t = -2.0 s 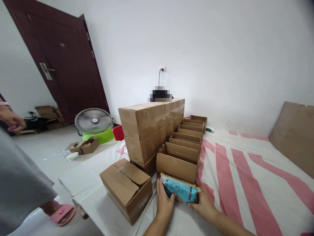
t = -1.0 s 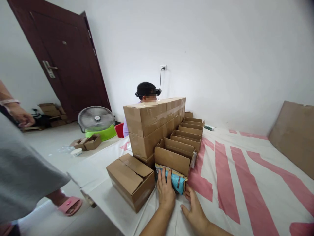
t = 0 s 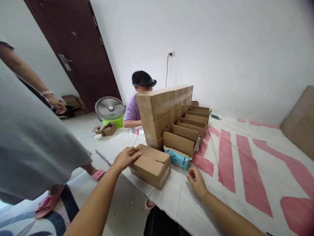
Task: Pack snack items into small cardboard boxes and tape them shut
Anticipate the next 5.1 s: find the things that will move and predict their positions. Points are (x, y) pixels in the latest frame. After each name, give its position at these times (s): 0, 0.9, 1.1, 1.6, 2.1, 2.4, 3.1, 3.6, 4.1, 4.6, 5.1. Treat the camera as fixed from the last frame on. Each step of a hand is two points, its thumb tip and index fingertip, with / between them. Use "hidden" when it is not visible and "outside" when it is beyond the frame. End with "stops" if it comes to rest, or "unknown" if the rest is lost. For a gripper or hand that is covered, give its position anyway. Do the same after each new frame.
small taped cardboard box: (150, 166) (218, 208) (219, 208) (223, 209) (221, 217) (220, 215) (221, 210) (221, 208) (221, 210) stops
green utility knife: hidden outside outside (256, 191) (226, 184) (237, 188) (287, 198) outside outside stops
left hand: (141, 153)/(138, 151) (197, 190)/(196, 179) stops
right hand: (188, 174)/(188, 173) outside/(269, 221) outside/(268, 230) (257, 195)/(246, 182) (206, 189)/(195, 181) (213, 196)/(208, 192) (254, 205)/(245, 207) outside (218, 189)/(207, 188) (230, 185)/(227, 191) (222, 191)/(220, 193)

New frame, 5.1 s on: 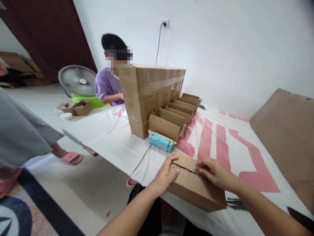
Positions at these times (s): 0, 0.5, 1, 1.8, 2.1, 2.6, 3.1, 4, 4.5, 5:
small taped cardboard box: (197, 184) (196, 182) (195, 182) (200, 189) (199, 191) (197, 186) (195, 185) (197, 184) (193, 180) (180, 170)
red snack packet: hidden hidden hidden (198, 182) (198, 182) (198, 182) (198, 182) (188, 181) (190, 177) (208, 144)
left hand: (179, 170)/(178, 159) (178, 169)/(177, 159) (178, 169)/(176, 158) (166, 190)/(175, 199) (173, 205)/(183, 198) (170, 185)/(177, 178) (169, 194)/(180, 185) (176, 196)/(183, 184) (172, 192)/(177, 185) (157, 183)/(164, 172)
right hand: (200, 168)/(198, 170) outside unknown

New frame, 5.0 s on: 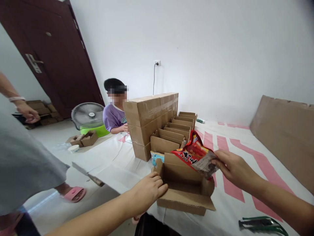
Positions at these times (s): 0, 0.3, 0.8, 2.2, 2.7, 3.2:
small taped cardboard box: (184, 187) (183, 184) (183, 184) (183, 184) (184, 182) (159, 172)
red snack packet: (197, 156) (194, 147) (182, 122) hidden hidden (167, 199)
left hand: (162, 205)/(168, 192) (179, 154)/(176, 136) (179, 123)/(179, 123) (146, 162)/(147, 156) (167, 201)/(166, 180) (144, 186)/(144, 176)
right hand: (213, 159)/(214, 164) (203, 143)/(202, 146) (196, 122)/(200, 116) unknown

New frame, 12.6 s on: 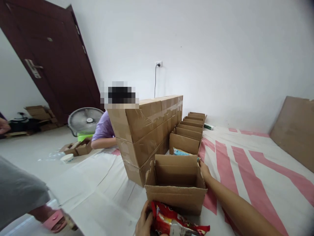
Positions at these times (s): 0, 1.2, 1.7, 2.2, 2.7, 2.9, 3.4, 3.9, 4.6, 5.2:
small taped cardboard box: hidden hidden (186, 168) (183, 168) (182, 167) (182, 167) (182, 167) (173, 166) (178, 159) (178, 159)
red snack packet: (178, 224) (178, 224) (178, 224) (181, 229) (181, 229) (179, 221) (195, 188) (178, 189) (177, 184) (177, 185)
left hand: (165, 233)/(157, 206) (165, 232)/(156, 205) (166, 230)/(157, 206) (168, 233)/(159, 212) (167, 232)/(161, 215) (165, 232)/(159, 210) (160, 183)/(159, 176) (152, 171)/(153, 166) (165, 173)/(156, 165) (165, 173)/(157, 166)

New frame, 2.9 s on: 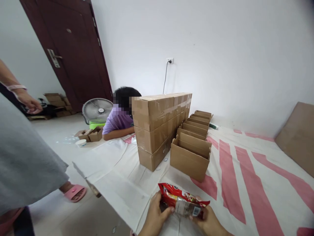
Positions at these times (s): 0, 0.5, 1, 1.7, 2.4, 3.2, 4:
small taped cardboard box: (190, 158) (190, 158) (182, 155) (186, 150) stops
red snack packet: (183, 201) (197, 178) (182, 177) (182, 172) (182, 174) (185, 171) (184, 171)
left hand: (172, 206)/(167, 191) (168, 169)/(167, 164) (162, 158)/(162, 155) (172, 161)/(164, 155) (172, 161)/(165, 155) (175, 163)/(167, 155) (142, 154)/(142, 149)
right hand: (188, 218)/(184, 200) (200, 188)/(201, 178) (189, 184)/(191, 175) (200, 170)/(200, 173) (200, 141)/(201, 140) (204, 189)/(204, 185) (202, 207)/(200, 191)

